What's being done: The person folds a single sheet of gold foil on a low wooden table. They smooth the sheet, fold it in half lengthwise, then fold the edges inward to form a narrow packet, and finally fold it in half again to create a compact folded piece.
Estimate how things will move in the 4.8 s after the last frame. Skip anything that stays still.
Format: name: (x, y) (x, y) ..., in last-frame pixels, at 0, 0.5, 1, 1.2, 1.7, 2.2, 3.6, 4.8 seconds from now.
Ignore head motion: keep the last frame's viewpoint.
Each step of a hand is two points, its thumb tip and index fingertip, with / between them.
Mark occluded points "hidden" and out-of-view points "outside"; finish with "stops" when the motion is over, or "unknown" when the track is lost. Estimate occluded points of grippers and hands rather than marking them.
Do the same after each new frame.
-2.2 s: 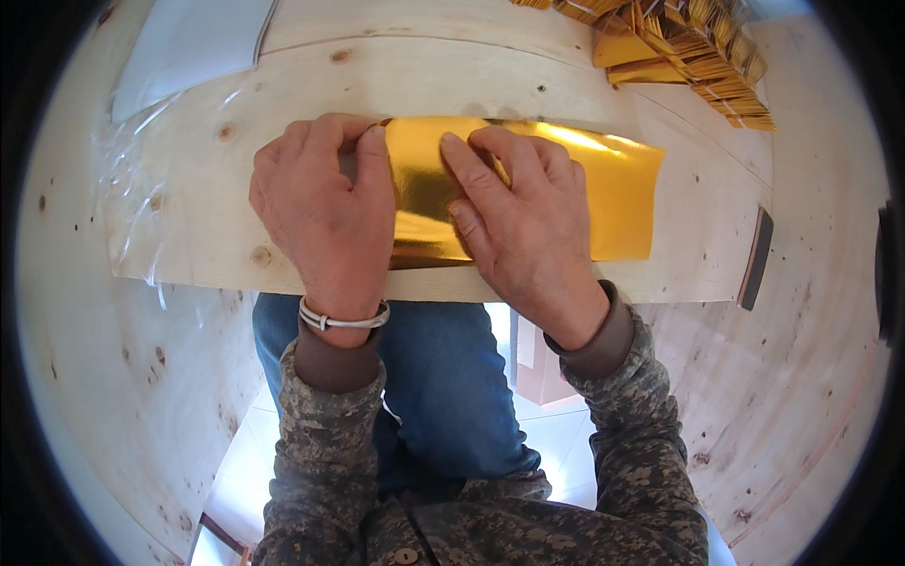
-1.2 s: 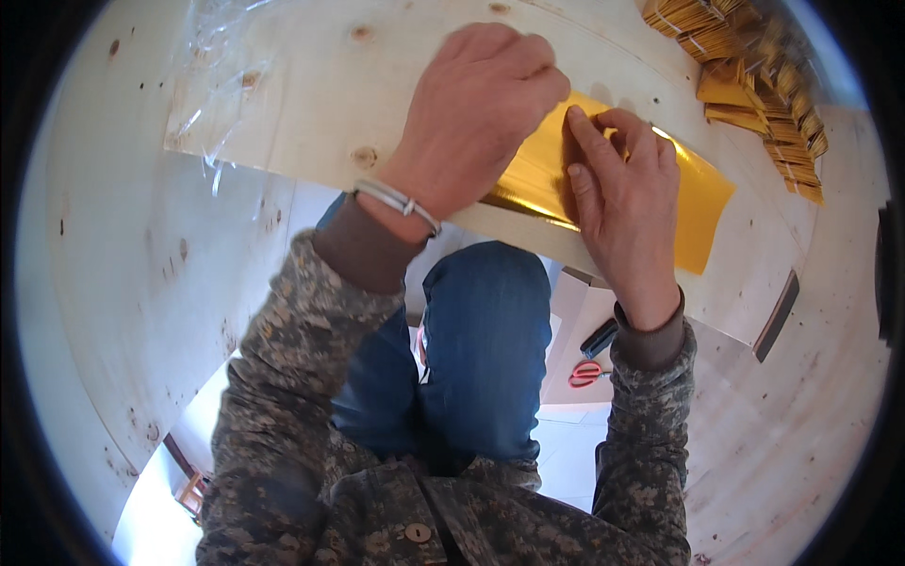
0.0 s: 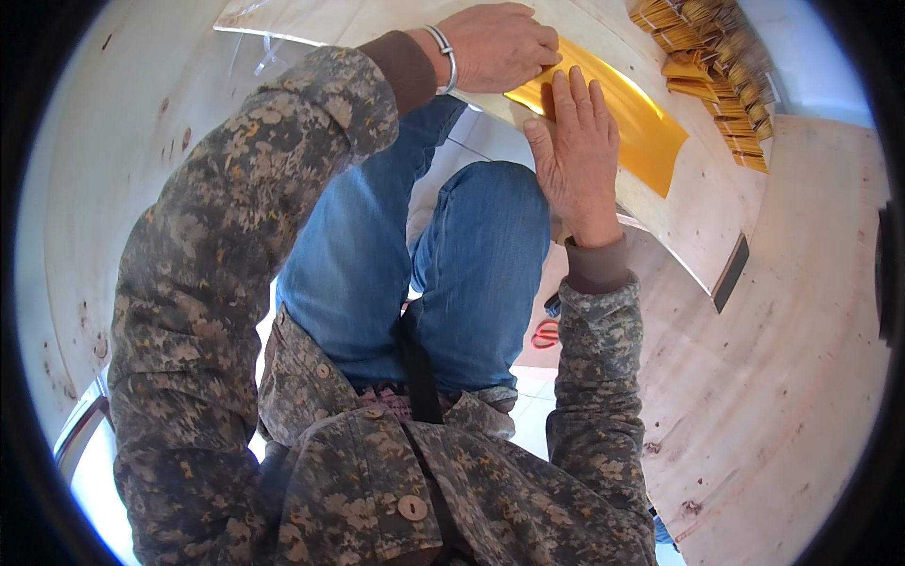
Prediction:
right hand: (522, 118)/(560, 73) (508, 124)/(556, 75) (497, 157)/(541, 92) (493, 163)/(521, 91) (485, 163)/(510, 87) (486, 154)/(508, 84) (453, 76)/(543, 59) (511, 55)/(572, 49)

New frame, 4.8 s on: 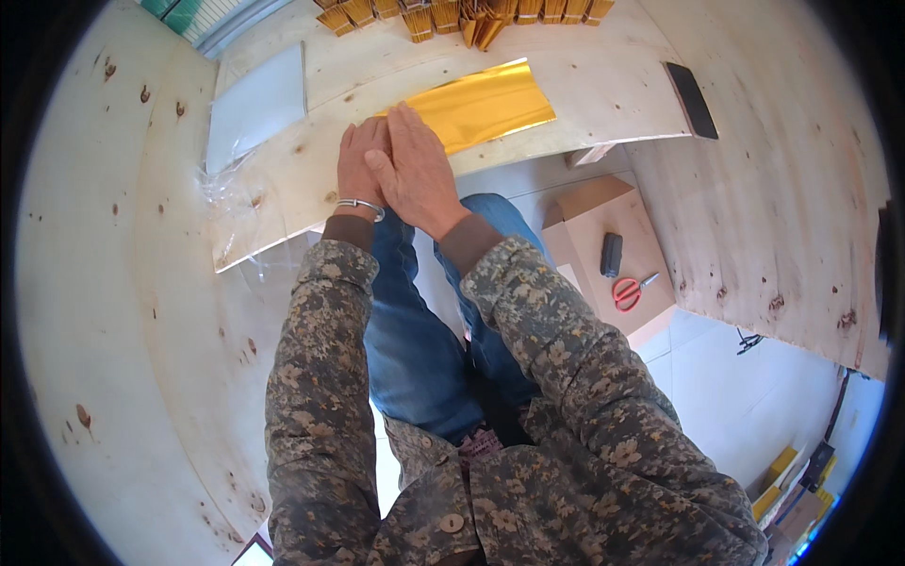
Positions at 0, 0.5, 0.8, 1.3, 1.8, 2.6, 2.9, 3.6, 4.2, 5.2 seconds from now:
gold foil sheet: (465, 110) (470, 112) (462, 115) (460, 116) (457, 122) (470, 117) (470, 117) (474, 133) (475, 127) (464, 127)
left hand: (398, 139)/(396, 123) (401, 148)/(395, 127) (393, 142)/(392, 128) (392, 141)/(391, 128) (396, 144)/(394, 127) (407, 141)/(404, 126) (409, 141)/(404, 125) (428, 175)/(416, 147) (429, 193)/(421, 149) (460, 183)/(432, 154)
right hand: (367, 157)/(398, 111) (363, 129)/(384, 95) (406, 130)/(426, 89) (463, 124)/(482, 82) (498, 120)/(520, 79) (451, 209)/(457, 150) (468, 199)/(490, 142) (467, 214)/(454, 175) (468, 180)/(463, 165) (469, 142)/(471, 135)

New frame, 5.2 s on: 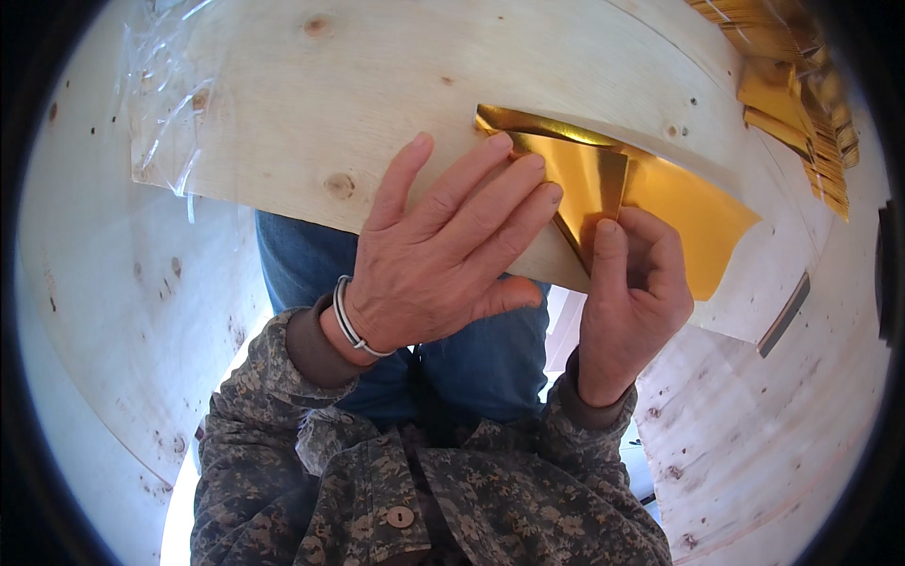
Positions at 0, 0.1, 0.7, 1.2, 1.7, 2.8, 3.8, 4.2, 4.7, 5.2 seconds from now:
right hand: (607, 220)/(619, 211) (611, 219)/(625, 209) (622, 219)/(634, 181) (629, 220)/(639, 183) (631, 218)/(639, 180) (628, 221)/(639, 182) (632, 223)/(643, 183) stops

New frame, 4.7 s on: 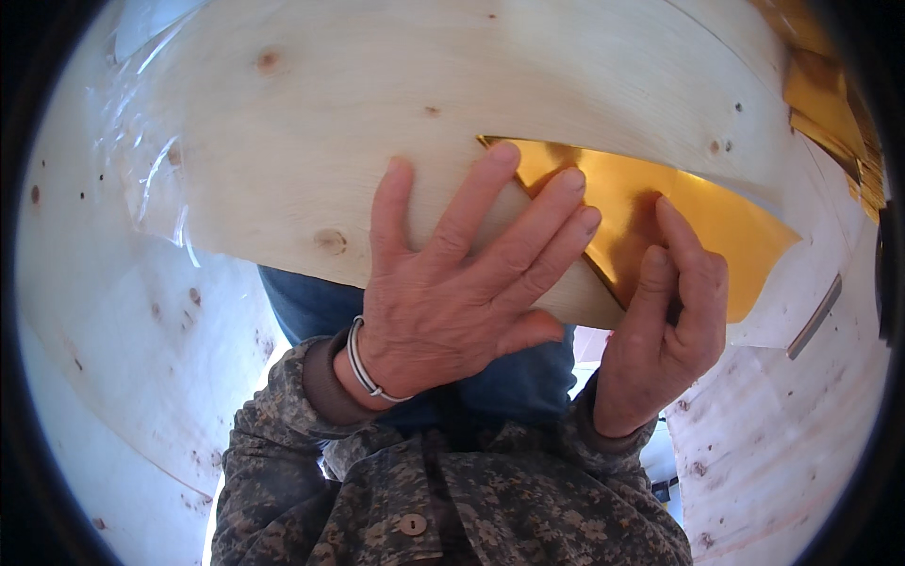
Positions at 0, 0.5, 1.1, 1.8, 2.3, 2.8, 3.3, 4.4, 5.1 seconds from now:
gold foil sheet: (652, 226) (652, 225) (652, 225) (639, 225) (632, 223) (634, 214) (635, 239) (642, 204) (643, 206)
left hand: (573, 332)/(565, 210) (575, 330)/(570, 215) (577, 330)/(570, 212) (561, 332)/(551, 206) (553, 331)/(541, 200) (546, 305)/(553, 180) (514, 218)/(553, 152) (498, 194)/(546, 125) (490, 178)/(516, 97)
right hand: (655, 246)/(666, 201) (660, 246)/(670, 202) (663, 246)/(669, 201) (642, 241)/(659, 193) (637, 237)/(651, 191) (634, 212)/(639, 180) (429, 270)/(530, 174) (475, 265)/(569, 222) (494, 282)/(578, 246)

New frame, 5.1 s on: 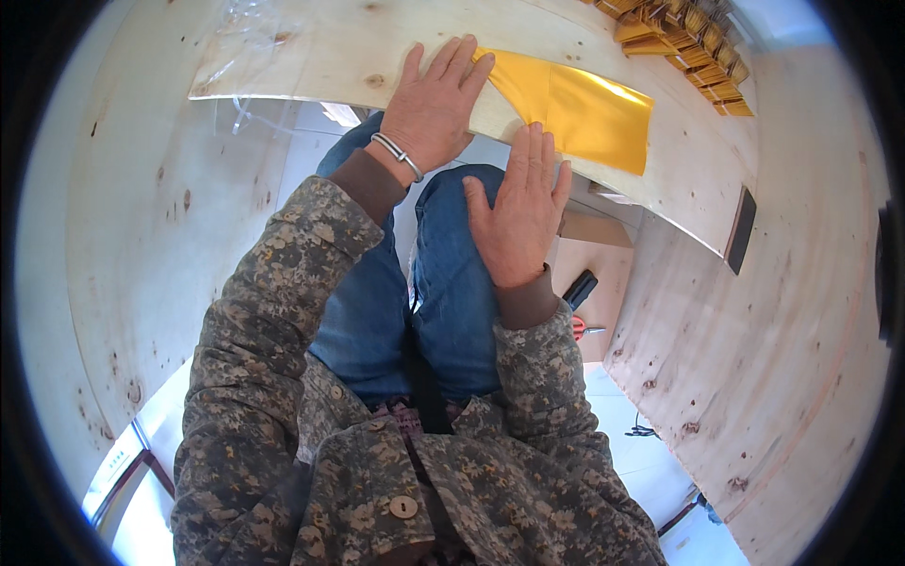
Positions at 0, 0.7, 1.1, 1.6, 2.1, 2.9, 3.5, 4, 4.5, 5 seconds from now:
left hand: (466, 122)/(490, 56) (464, 121)/(491, 55) (465, 121)/(490, 56) (479, 126)/(498, 54) (506, 80)/(541, 46) (508, 75)/(528, 30) (518, 143)/(541, 73) (521, 143)/(534, 74) (523, 115)/(555, 69) (539, 124)/(535, 124)
right hand: (470, 181)/(527, 128) (531, 181)/(568, 141) (534, 175)/(561, 132) (506, 148)/(531, 103) (601, 121)/(592, 93) (608, 125)/(589, 109) (581, 140)/(568, 123) (576, 142)/(565, 126) (563, 157)/(561, 136) (557, 170)/(545, 138)

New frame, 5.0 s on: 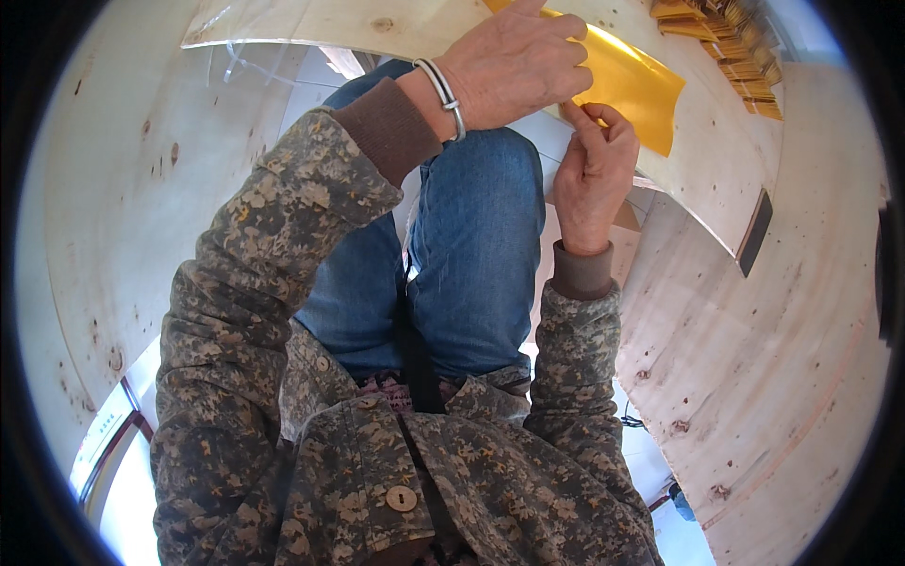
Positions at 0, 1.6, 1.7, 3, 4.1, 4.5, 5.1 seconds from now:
gold foil sheet: (600, 74) (595, 70) (595, 69) (579, 63) (572, 66) stops
left hand: (565, 86)/(561, 86) (571, 85)/(585, 75) (564, 91)/(578, 79) (539, 135)/(535, 61) (526, 112)/(509, 58) stops
right hand: (578, 139)/(569, 104) (582, 151)/(562, 105) (582, 152)/(562, 106) (560, 89)/(563, 52) (557, 102)/(562, 57) (556, 95)/(561, 59) (571, 91)/(565, 56)

